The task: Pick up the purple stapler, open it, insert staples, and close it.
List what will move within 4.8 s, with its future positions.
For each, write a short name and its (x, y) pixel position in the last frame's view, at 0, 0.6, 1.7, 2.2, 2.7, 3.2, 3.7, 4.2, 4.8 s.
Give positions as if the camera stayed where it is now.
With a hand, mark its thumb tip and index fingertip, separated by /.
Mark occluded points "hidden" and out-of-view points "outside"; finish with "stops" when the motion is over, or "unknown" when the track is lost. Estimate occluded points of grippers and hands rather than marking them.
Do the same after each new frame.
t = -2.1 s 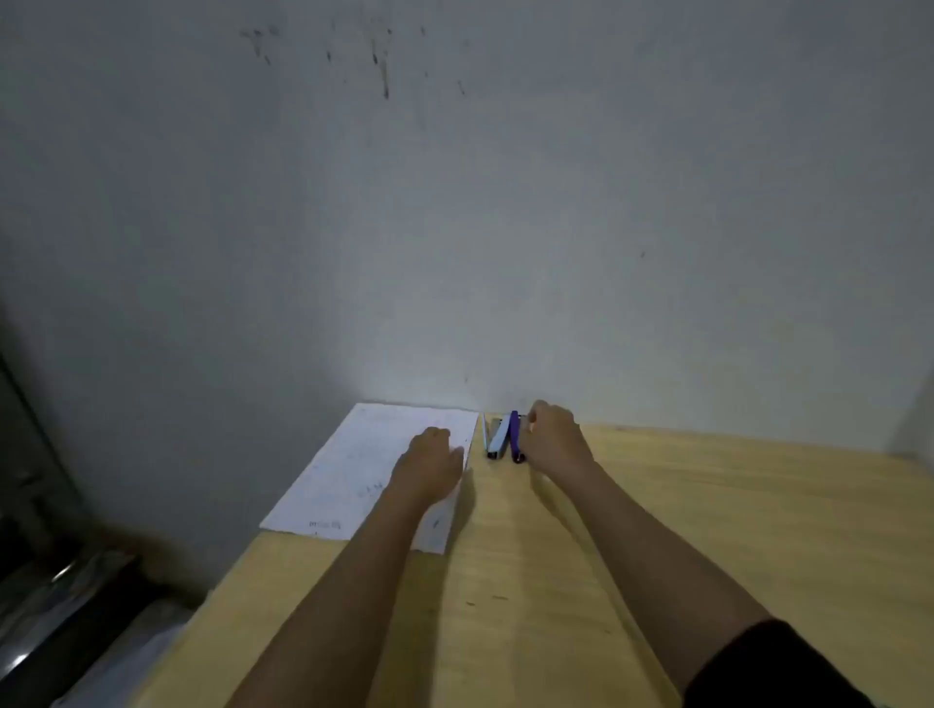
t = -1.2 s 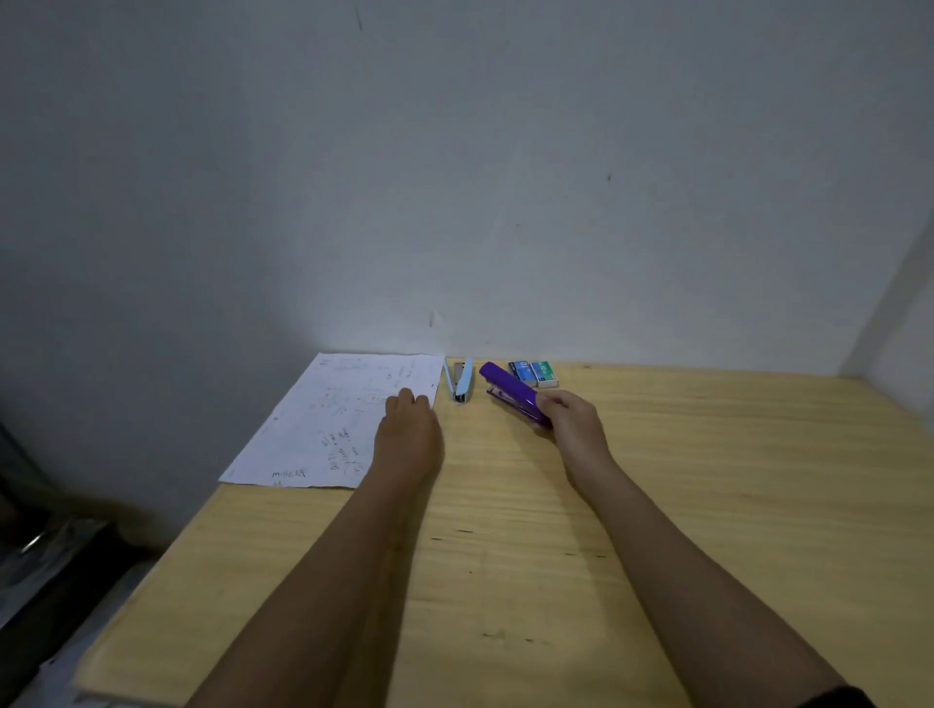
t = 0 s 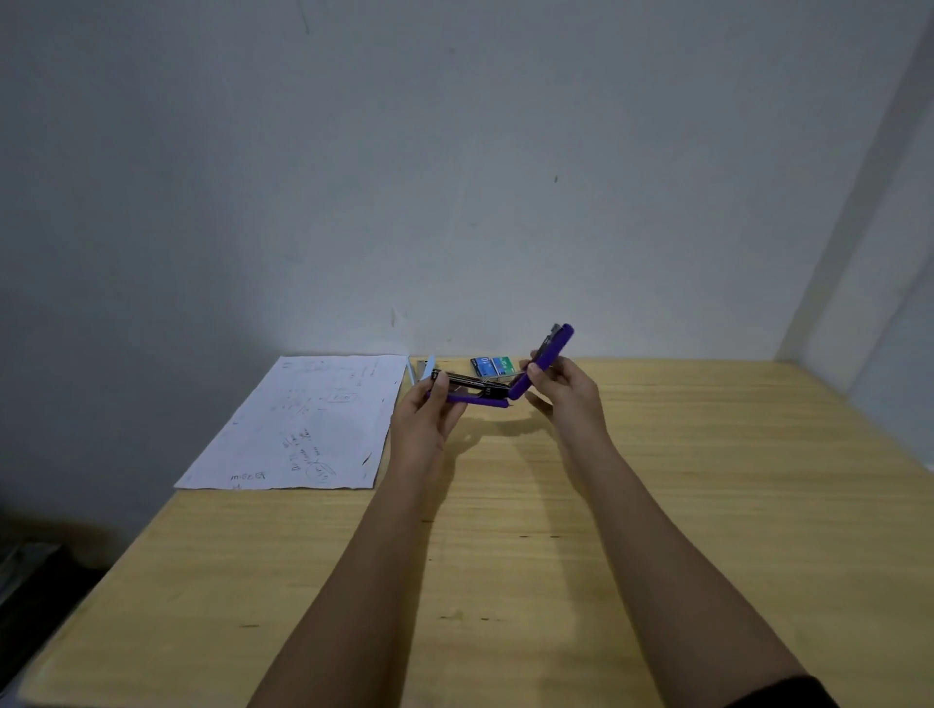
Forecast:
purple stapler: (506, 385) (498, 394) (488, 416) (498, 377) (486, 437) (471, 438) (463, 426) (467, 426) (442, 428)
green staple box: (504, 366) (504, 366) (504, 366) (504, 366) (504, 366) (505, 367) (506, 370) (536, 444) (528, 457)
left hand: (442, 376)/(450, 377) (463, 375)/(474, 377) (532, 395)/(546, 358) (509, 375)/(494, 378) (490, 401)/(477, 395) (468, 411)/(458, 399) (471, 405)/(447, 396) (449, 400)/(445, 386) (520, 460)/(520, 431)
right hand: (528, 369)/(529, 359) (507, 407)/(524, 388) (559, 383)/(528, 366) (590, 385)/(564, 390) (534, 391)/(522, 394) (510, 377)/(510, 354) (516, 379)/(511, 366) (551, 451)/(537, 432) (545, 468)/(530, 449)

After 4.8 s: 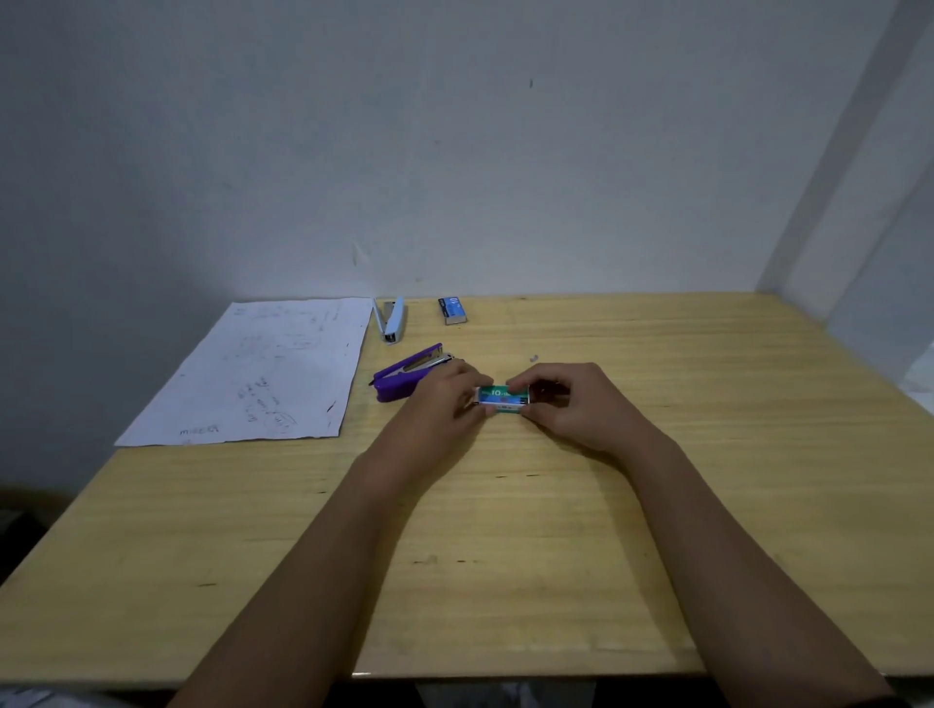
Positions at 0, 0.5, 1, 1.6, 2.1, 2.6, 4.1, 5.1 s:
green staple box: (504, 397) (521, 398) (521, 389) (519, 388) (487, 396) (491, 397) (523, 389) (534, 382)
left hand: (495, 401)/(495, 371) (479, 411)/(477, 385) (479, 413)/(481, 376) (487, 406)/(486, 374) (484, 406)/(484, 380) (486, 405)/(482, 377) (488, 395)/(484, 363) (524, 400)/(523, 357)
right hand: (521, 407)/(506, 388) (543, 406)/(533, 384) (544, 399)/(534, 371) (545, 389)/(524, 374) (506, 383)/(499, 376) (494, 377)/(490, 385) (548, 368)/(551, 363) (552, 365)/(551, 362)

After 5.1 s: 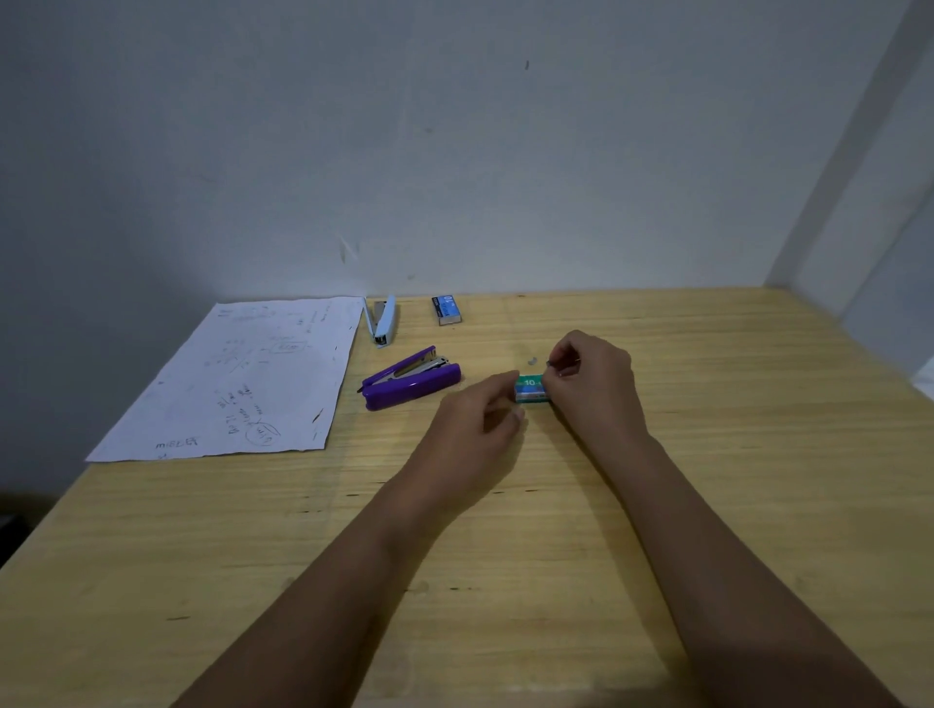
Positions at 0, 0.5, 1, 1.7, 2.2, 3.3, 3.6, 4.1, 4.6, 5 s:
purple stapler: (410, 380) (429, 373) (443, 357) (470, 365) (449, 368) (419, 370) (413, 369) (412, 373) stops
short silver staple strip: (550, 366) (568, 352) hidden hidden hidden hidden (539, 368) (535, 358) (530, 347) (524, 335)
left hand: (522, 408)/(521, 361) (451, 379)/(438, 343) (435, 336)/(441, 315) (451, 342)/(467, 322) (431, 314)/(425, 296) (438, 341)/(432, 374) (431, 344)/(423, 374) (434, 350)/(423, 370) (436, 354)/(425, 372) (443, 358)/(431, 374)
right hand: (552, 369)/(550, 366) (569, 358)/(563, 341) (519, 355)/(511, 355) (501, 339)/(485, 385) (530, 345)/(512, 376) (535, 362)/(513, 360) (535, 384)/(514, 353) (513, 373)/(524, 357) (526, 346)/(524, 344) (526, 334)/(521, 328)

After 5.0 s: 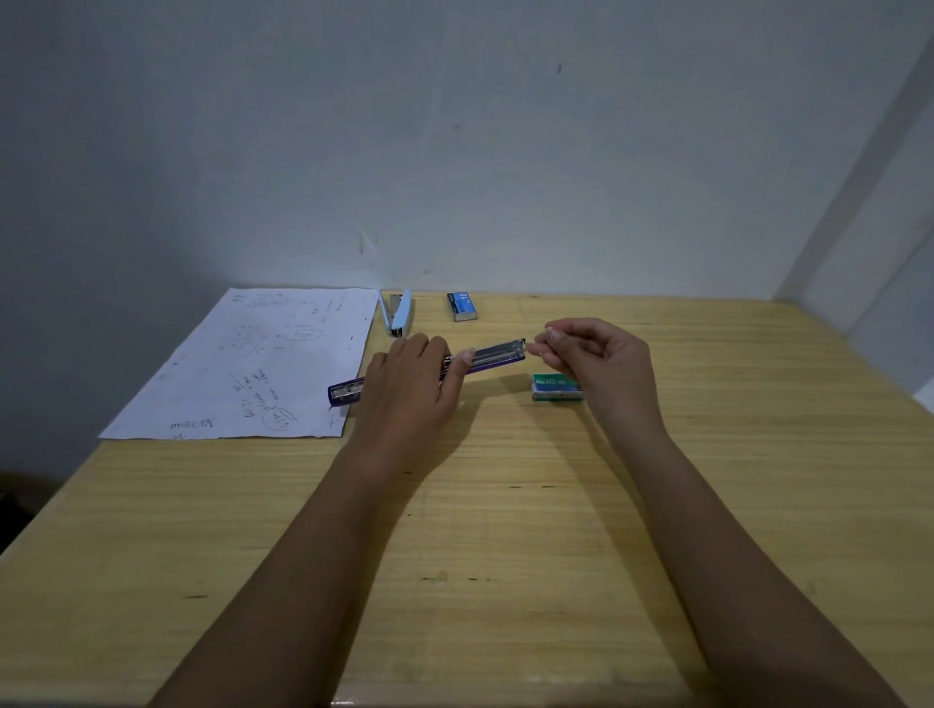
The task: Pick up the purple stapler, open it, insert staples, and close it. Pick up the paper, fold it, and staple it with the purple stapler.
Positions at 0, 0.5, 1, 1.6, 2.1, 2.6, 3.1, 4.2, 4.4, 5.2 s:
purple stapler: (435, 371) (440, 377) (442, 379) (440, 380) (449, 367) (496, 349) (520, 349) (480, 352) (453, 336) (333, 311)
short silver staple strip: (547, 333) (526, 343) (519, 351) (518, 353) hidden hidden hidden hidden hidden hidden
left hand: (464, 352)/(449, 368) (473, 357)/(458, 370) (479, 356)/(465, 368) (477, 357)/(460, 377) (473, 346)/(461, 365) (480, 353)/(459, 334) (470, 360)/(462, 334) (447, 322)/(457, 329) (330, 285)/(340, 288) (184, 340)/(156, 345)
right hand: (549, 332)/(545, 326) (524, 341)/(523, 334) (517, 350)/(514, 340) (519, 351)/(516, 341) (540, 340)/(518, 340) (574, 344)/(563, 342) (608, 330)/(600, 329) (468, 392)/(480, 323) (444, 369)/(440, 351) (321, 347)/(329, 347)

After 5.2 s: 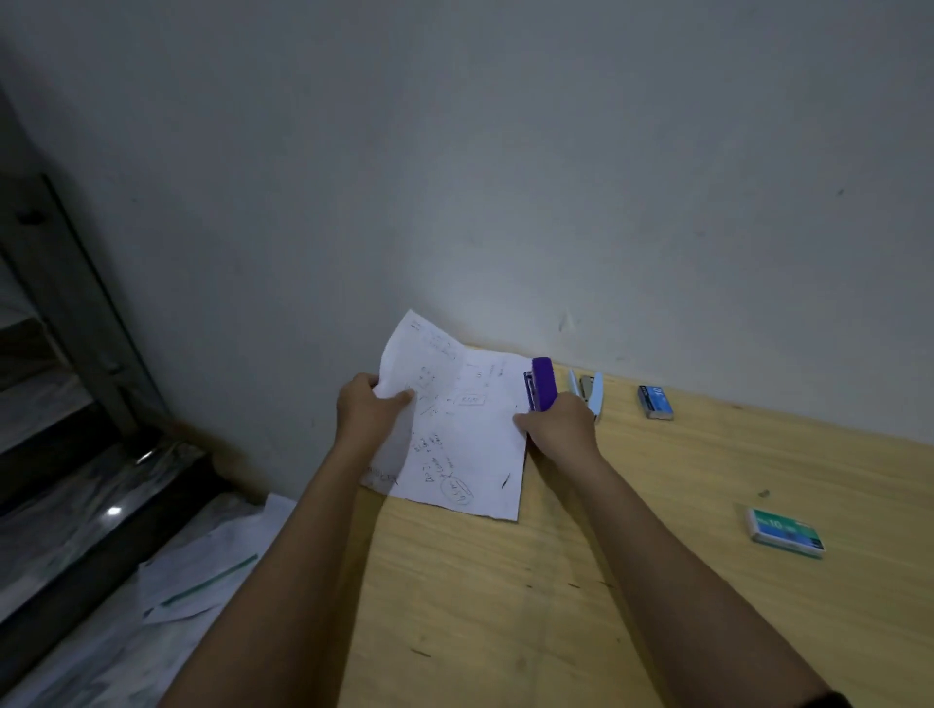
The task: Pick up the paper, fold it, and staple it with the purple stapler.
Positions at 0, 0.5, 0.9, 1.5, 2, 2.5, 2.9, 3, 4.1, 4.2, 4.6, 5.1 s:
purple stapler: (541, 388) (631, 352) (712, 331) (723, 328) (661, 353) (733, 356) (731, 398) (722, 405) (614, 486) (612, 491) (614, 487) (595, 499)
white paper with handwriting: (452, 420) (493, 348) (556, 357) (565, 384) (562, 411) (606, 370) (622, 408) (618, 422) (553, 367) stops
left hand: (410, 386)/(384, 383) (410, 345)/(407, 348) (458, 319)/(443, 295) (501, 314)/(489, 318) (552, 300)/(537, 296) (564, 343)/(541, 352) (592, 409)/(568, 370) (596, 427)/(562, 382) (546, 392)/(509, 338) stops
right hand: (522, 419)/(533, 423) (582, 363)/(599, 359) (657, 343)/(676, 315) (670, 344)/(678, 330) (623, 391)/(663, 382) (661, 353)/(689, 355) (664, 413)/(690, 401) (663, 422)/(687, 411) (598, 437)/(581, 465) (593, 439)/(572, 474) (609, 439)/(569, 455) (581, 455)/(553, 473)

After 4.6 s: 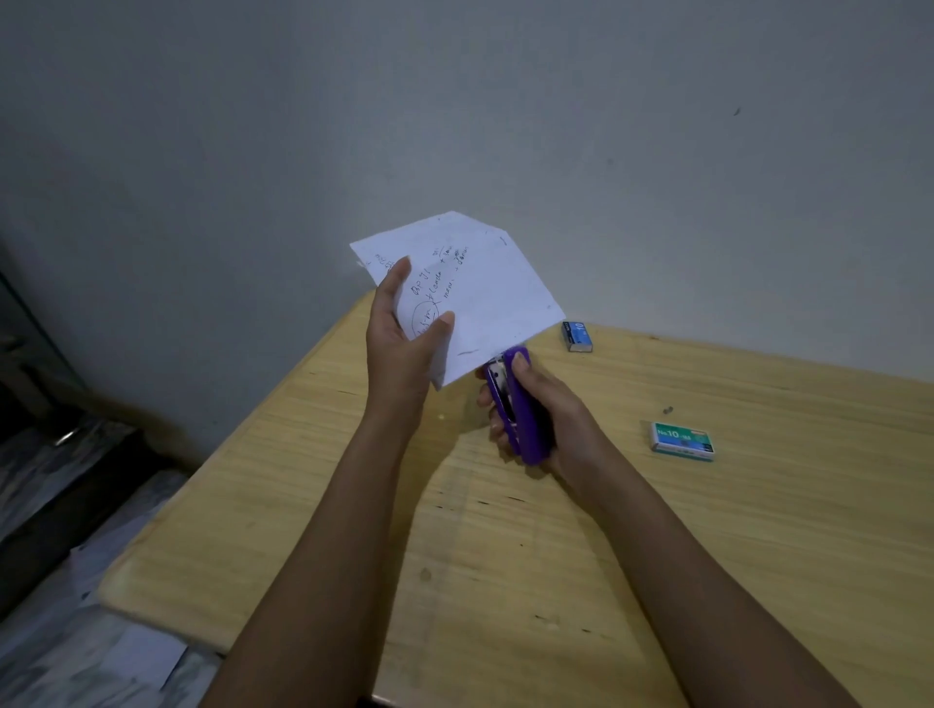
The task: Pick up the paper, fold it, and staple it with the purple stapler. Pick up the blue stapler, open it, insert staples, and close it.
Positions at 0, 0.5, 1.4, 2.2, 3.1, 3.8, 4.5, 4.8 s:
purple stapler: (518, 406) (493, 421) (516, 409) (513, 405) (579, 376) (529, 325) (546, 324) (546, 324)
white paper with handwriting: (461, 293) (460, 299) (470, 296) (495, 318) (418, 363) (401, 343) stops
light blue stapler: hidden (509, 340) (509, 340) (509, 340) (509, 340) (509, 340) (491, 320) (475, 332)
left hand: (453, 319)/(414, 265) (452, 321)/(413, 267) (484, 339)/(435, 261) (464, 325)/(406, 280) (381, 367)/(367, 332) (428, 365)/(431, 348) (428, 364)/(428, 338) (428, 364)/(428, 339)
right hand: (510, 358)/(477, 380) (484, 376)/(463, 399) (513, 343)/(493, 395) (511, 342)/(509, 384) (575, 361)/(567, 358) (533, 321)/(542, 332) (503, 328)/(515, 319) (488, 350)/(500, 334)

